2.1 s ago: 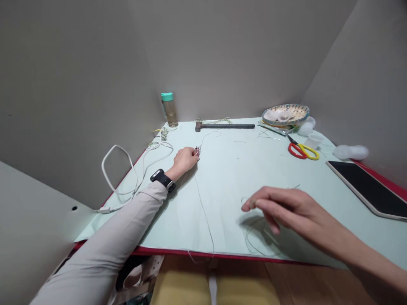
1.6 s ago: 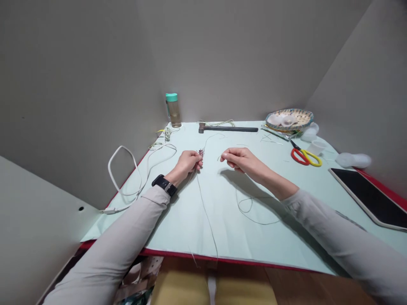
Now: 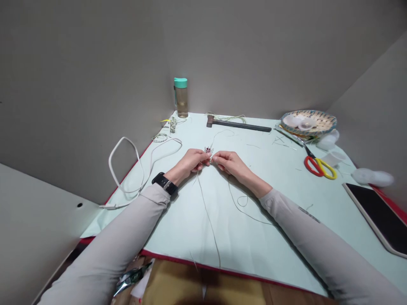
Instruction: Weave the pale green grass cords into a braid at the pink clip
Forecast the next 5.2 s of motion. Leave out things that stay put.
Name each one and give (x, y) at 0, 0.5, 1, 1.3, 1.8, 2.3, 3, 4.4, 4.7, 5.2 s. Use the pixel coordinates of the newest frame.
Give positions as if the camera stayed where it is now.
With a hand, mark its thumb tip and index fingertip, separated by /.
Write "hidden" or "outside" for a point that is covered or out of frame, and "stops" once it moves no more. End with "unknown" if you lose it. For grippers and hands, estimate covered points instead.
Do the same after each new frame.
pale green grass cord: (242, 206) (241, 207) (240, 208) (233, 210) (232, 212) (231, 211) (231, 210) (233, 206) stops
right hand: (212, 158)/(213, 164) (212, 159)/(212, 164) (213, 156)/(215, 163) (210, 155)/(212, 163) (208, 152)/(210, 161) (207, 153)/(210, 162) (208, 154)/(209, 161) (211, 157)/(207, 160) (211, 156)/(209, 158) (212, 155)/(209, 156)

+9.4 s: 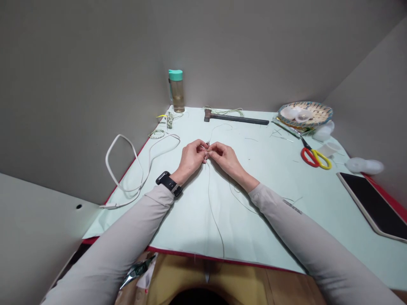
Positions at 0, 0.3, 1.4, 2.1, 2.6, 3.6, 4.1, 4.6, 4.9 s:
pale green grass cord: (238, 198) (238, 198) (241, 197) (241, 183) (221, 153) (250, 141) (245, 130) (245, 119) (252, 146)
left hand: (206, 153)/(209, 149) (206, 153)/(209, 150) (203, 150)/(205, 151) (204, 151)/(210, 153) (205, 152)/(212, 154) (206, 152)/(209, 157) stops
right hand: (208, 152)/(208, 153) (208, 152)/(208, 153) (207, 153)/(207, 154) (216, 154)/(219, 157) (224, 146)/(229, 146) (267, 136)/(270, 139) (263, 120)/(265, 124) (267, 101)/(269, 106) (278, 139)/(283, 145)

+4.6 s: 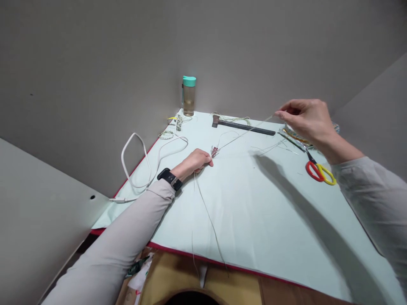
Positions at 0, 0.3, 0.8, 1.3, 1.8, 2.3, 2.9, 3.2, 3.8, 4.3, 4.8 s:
pale green grass cord: (254, 128) (259, 154) (257, 176) (273, 180) (275, 184) (277, 184) stops
left hand: (214, 159)/(212, 165) (212, 162)/(215, 164) (216, 149)/(214, 156) stops
right hand: (277, 114)/(278, 119) (286, 150)/(290, 156) (278, 180)/(277, 183) (219, 154)/(217, 156) (219, 156)/(219, 161) (219, 156)/(219, 161) (218, 157)/(218, 161) (218, 158)/(218, 162) (218, 155)/(218, 160) (218, 153)/(219, 159) (222, 161)/(224, 165)

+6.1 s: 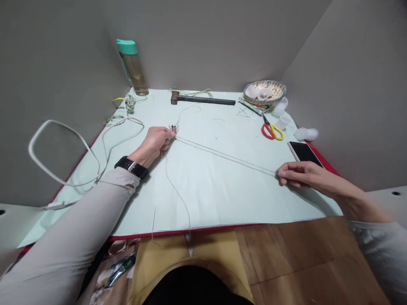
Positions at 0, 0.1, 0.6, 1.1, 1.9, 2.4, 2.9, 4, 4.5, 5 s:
pale green grass cord: (229, 158) (230, 156) (234, 156) (236, 155) (238, 155) (240, 155) hidden (243, 161) (233, 157) (257, 164)
left hand: (176, 128)/(175, 133) (176, 128)/(175, 133) (181, 136)/(171, 134) (181, 139)/(170, 134) (180, 138)/(171, 135) (179, 138)/(171, 136) (179, 138)/(170, 135) (177, 130)/(172, 136) stops
right hand: (277, 172)/(279, 181) (280, 171)/(283, 179) (289, 170)/(291, 178) (296, 167)/(297, 174) (300, 168)/(299, 174) (302, 168)/(305, 175) unknown

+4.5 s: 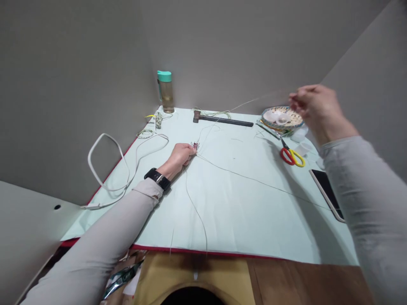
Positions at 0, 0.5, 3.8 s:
pale green grass cord: (251, 178) (279, 191) (268, 190)
right hand: (297, 99)/(290, 94) (202, 161)/(204, 159) (195, 157)/(188, 154)

